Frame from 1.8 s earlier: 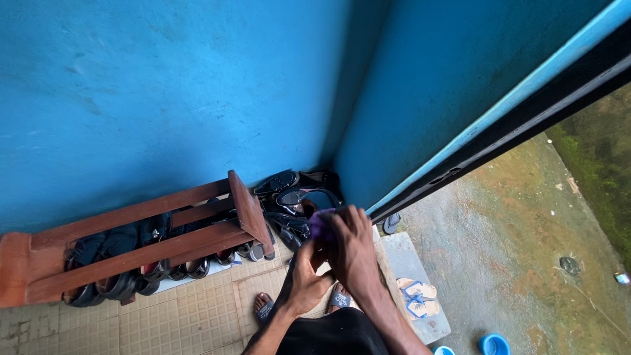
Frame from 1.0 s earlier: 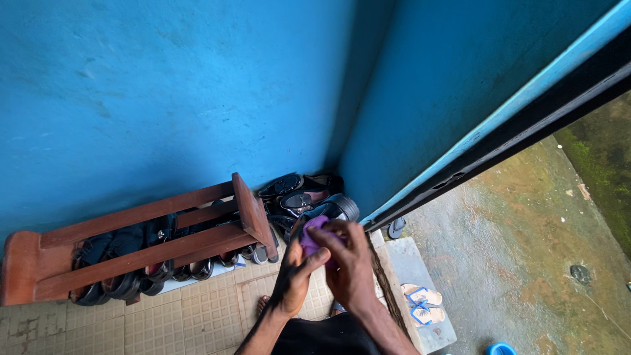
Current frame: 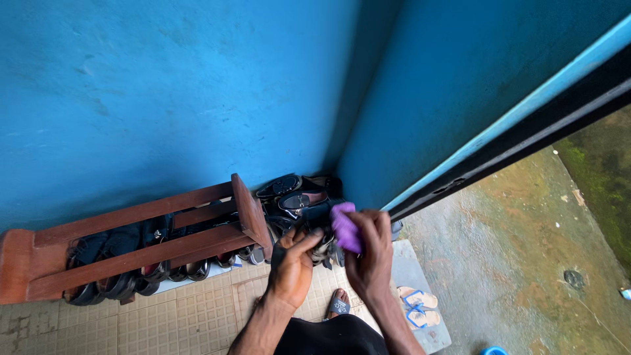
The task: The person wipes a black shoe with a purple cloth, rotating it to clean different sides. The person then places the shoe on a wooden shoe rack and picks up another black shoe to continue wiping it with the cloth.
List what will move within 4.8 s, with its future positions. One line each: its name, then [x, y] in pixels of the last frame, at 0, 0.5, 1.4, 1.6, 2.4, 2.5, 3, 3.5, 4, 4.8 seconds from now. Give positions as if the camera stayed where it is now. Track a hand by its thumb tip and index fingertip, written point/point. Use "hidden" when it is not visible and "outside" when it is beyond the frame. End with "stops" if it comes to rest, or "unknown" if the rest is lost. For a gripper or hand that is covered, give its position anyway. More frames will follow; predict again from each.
black leather loafer: [317, 223] [316, 231] [310, 246] [300, 236] [302, 212] [298, 211] [308, 202] [309, 203] [303, 209] [307, 202]
purple cloth: [345, 227] [341, 215] [335, 235] [325, 247] [317, 233] [315, 234] [304, 232] [317, 233] [322, 240] [303, 241]
left hand: [319, 232]/[319, 218] [312, 225]/[323, 216] [298, 226]/[312, 218] [273, 221]/[295, 214] [279, 213]/[301, 204] [277, 212]/[297, 204] [281, 211]/[307, 205] [282, 204]/[305, 198] [277, 206]/[301, 195] [278, 204]/[305, 200]
right hand: [354, 245]/[352, 215] [347, 227]/[340, 203] [337, 238]/[336, 219] [324, 249]/[325, 235] [313, 243]/[323, 220] [311, 256]/[321, 225] [302, 248]/[307, 220] [315, 246]/[320, 221] [320, 244]/[325, 224] [307, 256]/[305, 230]

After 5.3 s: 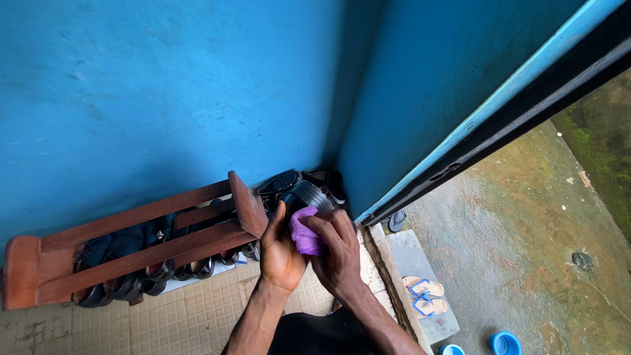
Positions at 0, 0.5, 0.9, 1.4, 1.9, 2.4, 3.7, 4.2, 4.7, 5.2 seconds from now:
black leather loafer: [308, 198] [300, 212] [298, 219] [306, 214] [290, 207] [292, 212] [307, 213] [327, 191] [325, 189] [321, 189]
purple cloth: [306, 231] [330, 226] [334, 234] [331, 214] [336, 235] [341, 237] [343, 256] [349, 246] [344, 245] [356, 245]
left hand: [276, 203]/[299, 195] [271, 202]/[295, 190] [266, 208]/[288, 196] [288, 210]/[309, 198] [246, 198]/[263, 182] [264, 205]/[282, 190] [313, 280]/[320, 276] [334, 240]/[325, 218] [304, 219]/[305, 221] [283, 219]/[319, 202]
right hand: [308, 245]/[308, 221] [331, 233]/[332, 214] [336, 243]/[335, 220] [332, 222]/[339, 204] [335, 241]/[340, 223] [345, 243]/[343, 222] [324, 248]/[332, 240] [338, 250]/[342, 228] [329, 252]/[338, 229] [349, 247]/[358, 225]

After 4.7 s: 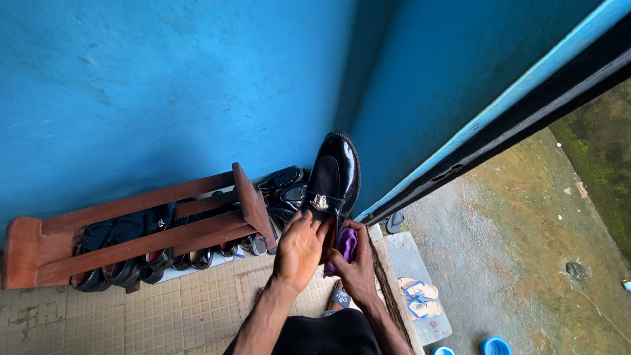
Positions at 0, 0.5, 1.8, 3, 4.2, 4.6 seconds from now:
black leather loafer: [330, 187] [327, 187] [334, 188] [337, 188] [336, 203] [331, 207]
purple cloth: [346, 245] [358, 245] [368, 223] [326, 222] [383, 209] [364, 207]
left hand: [308, 216]/[309, 218] [288, 215]/[324, 200] [287, 220]/[328, 188] [271, 224]/[329, 205] [291, 221]/[335, 201] [293, 224]/[339, 206]
right hand: [331, 250]/[341, 228] [351, 247]/[360, 225] [356, 226]/[359, 211] [328, 240]/[318, 213] [384, 201]/[394, 193] [365, 215]/[371, 193]

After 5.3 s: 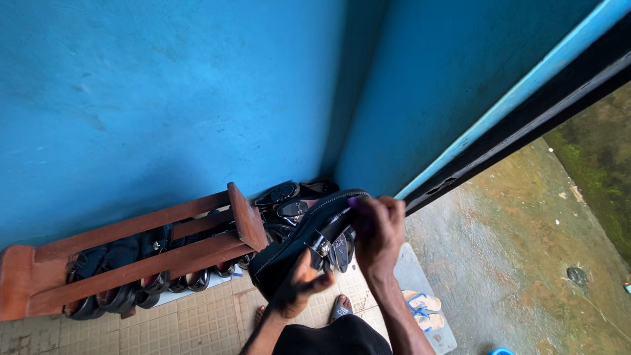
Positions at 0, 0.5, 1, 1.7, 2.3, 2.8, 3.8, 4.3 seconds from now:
black leather loafer: [301, 240] [298, 246] [287, 251] [287, 254] [286, 260] [288, 263] [288, 251] [277, 256]
purple cloth: [355, 203] [362, 207] [348, 207] [345, 204] [337, 211] [344, 211] [345, 201] [324, 208]
left hand: [324, 273]/[323, 246] [358, 308]/[335, 245] [352, 300]/[330, 247] [348, 297]/[332, 255] [350, 312]/[327, 258] [351, 316]/[329, 263] [329, 289]/[315, 231] [326, 281]/[313, 249]
right hand: [363, 209]/[357, 197] [375, 222]/[363, 199] [346, 251]/[332, 230] [339, 240]/[333, 217] [344, 221]/[337, 205] [336, 228]/[331, 211] [327, 241]/[313, 221] [322, 244]/[310, 220]

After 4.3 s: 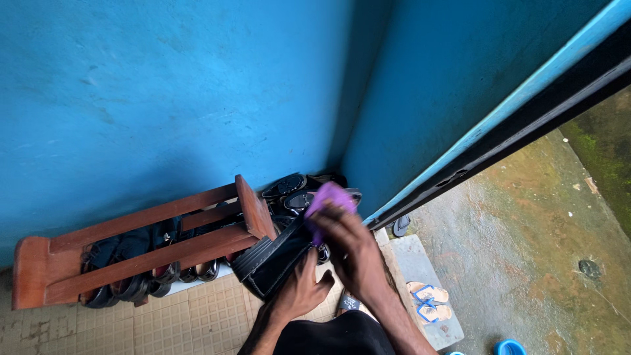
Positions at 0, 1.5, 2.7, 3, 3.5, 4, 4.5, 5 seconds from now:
black leather loafer: [281, 252] [282, 255] [307, 233] [306, 234] [318, 238] [312, 249] [313, 240] [314, 242]
purple cloth: [328, 204] [329, 207] [344, 222] [345, 226] [363, 221] [347, 228] [358, 225] [356, 223]
left hand: [329, 277]/[316, 246] [332, 294]/[325, 248] [236, 246]/[303, 223] [246, 254]/[301, 226] [263, 259]/[319, 236] [259, 256]/[310, 234] [260, 253]/[313, 231] [279, 259]/[316, 233]
right hand: [326, 240]/[314, 216] [331, 239]/[311, 219] [351, 217]/[343, 197] [350, 219]/[339, 202] [374, 210]/[357, 199] [356, 214]/[339, 206] [355, 219]/[359, 212] [347, 221]/[355, 213]

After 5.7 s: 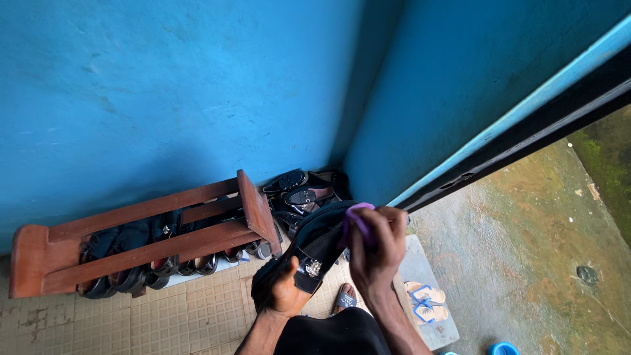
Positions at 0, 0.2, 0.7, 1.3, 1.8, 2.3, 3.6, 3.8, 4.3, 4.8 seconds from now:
black leather loafer: [311, 247] [295, 254] [288, 265] [278, 262] [292, 218] [302, 217] [327, 226] [321, 228] [312, 228] [288, 244]
purple cloth: [358, 222] [344, 218] [338, 205] [316, 219] [317, 241] [328, 209] [376, 213] [373, 213] [378, 211] [356, 212]
left hand: [293, 261]/[317, 238] [297, 260]/[307, 262] [322, 266]/[319, 275] [315, 264]/[310, 268] [220, 237]/[285, 204] [232, 229]/[305, 202] [270, 254]/[335, 228] [280, 267]/[330, 232] [282, 276]/[315, 241] [291, 277]/[318, 252]
right hand: [352, 222]/[356, 213] [342, 221]/[347, 209] [333, 232]/[327, 216] [328, 251]/[305, 234] [324, 265]/[319, 223] [330, 245]/[325, 205] [388, 234]/[395, 193] [389, 235]/[385, 197] [388, 227]/[386, 200] [342, 247]/[339, 237]

